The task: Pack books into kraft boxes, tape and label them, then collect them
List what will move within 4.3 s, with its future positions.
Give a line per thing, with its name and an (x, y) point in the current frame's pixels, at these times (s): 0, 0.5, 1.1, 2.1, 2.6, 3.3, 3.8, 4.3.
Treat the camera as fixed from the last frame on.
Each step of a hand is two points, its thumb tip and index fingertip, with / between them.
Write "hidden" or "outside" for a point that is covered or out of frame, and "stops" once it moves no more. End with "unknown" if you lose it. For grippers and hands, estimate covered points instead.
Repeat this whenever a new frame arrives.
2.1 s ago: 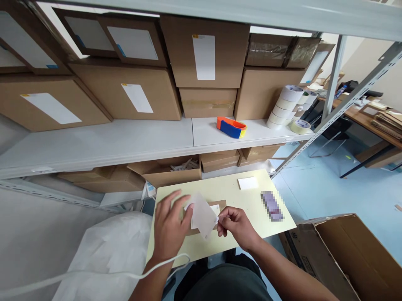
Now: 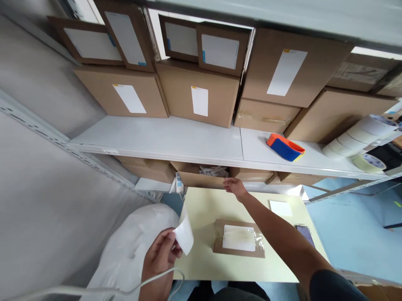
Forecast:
white label sticker: (184, 234) (240, 240) (253, 255) (241, 236) (238, 236) (238, 234) (243, 236) (246, 232)
left hand: (175, 230)/(177, 232) (255, 247)/(251, 247) (244, 256)/(236, 260) (227, 238)/(227, 240) (225, 235)/(225, 241) (226, 234)/(224, 241) (235, 246)/(236, 231) (231, 248)/(241, 230)
right hand: (224, 178)/(224, 179) (257, 262)/(252, 251) (273, 261)/(265, 254) (250, 240)/(248, 235) (247, 237)/(244, 232) (247, 236)/(244, 232) (248, 238)/(245, 234) (249, 248)/(244, 233)

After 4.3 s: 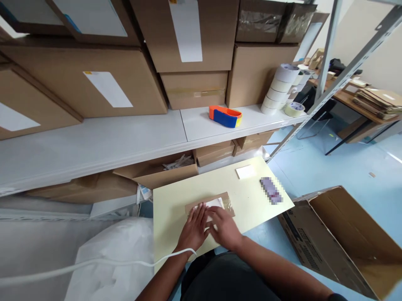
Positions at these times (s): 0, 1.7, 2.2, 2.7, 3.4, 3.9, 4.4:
white label sticker: (214, 207) (207, 216) (284, 210) (377, 245) outside outside (395, 229)
small taped kraft box: (210, 209) (206, 216) (291, 203) (389, 242) outside outside outside
left hand: (207, 225)/(210, 207) (201, 213)/(190, 211) unknown
right hand: (216, 219)/(209, 208) (220, 217)/(228, 202) (293, 220)/(300, 202) outside outside outside outside

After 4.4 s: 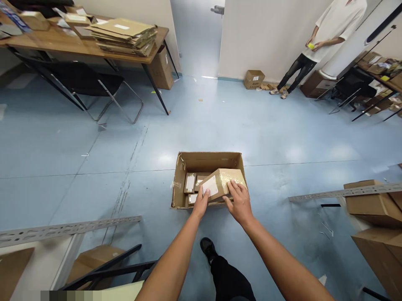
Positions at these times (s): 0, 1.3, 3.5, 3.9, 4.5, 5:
small taped kraft box: (222, 184) (191, 216) hidden hidden hidden hidden
left hand: (207, 188)/(201, 185) outside/(139, 286) unknown
right hand: (225, 195)/(226, 181) (198, 237)/(194, 231) unknown

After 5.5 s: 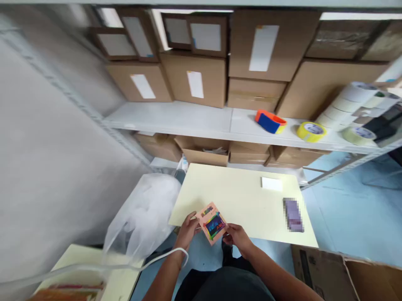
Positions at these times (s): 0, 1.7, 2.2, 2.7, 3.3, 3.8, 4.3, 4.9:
small pink book: (212, 222) hidden (226, 206) (230, 206) (221, 204) stops

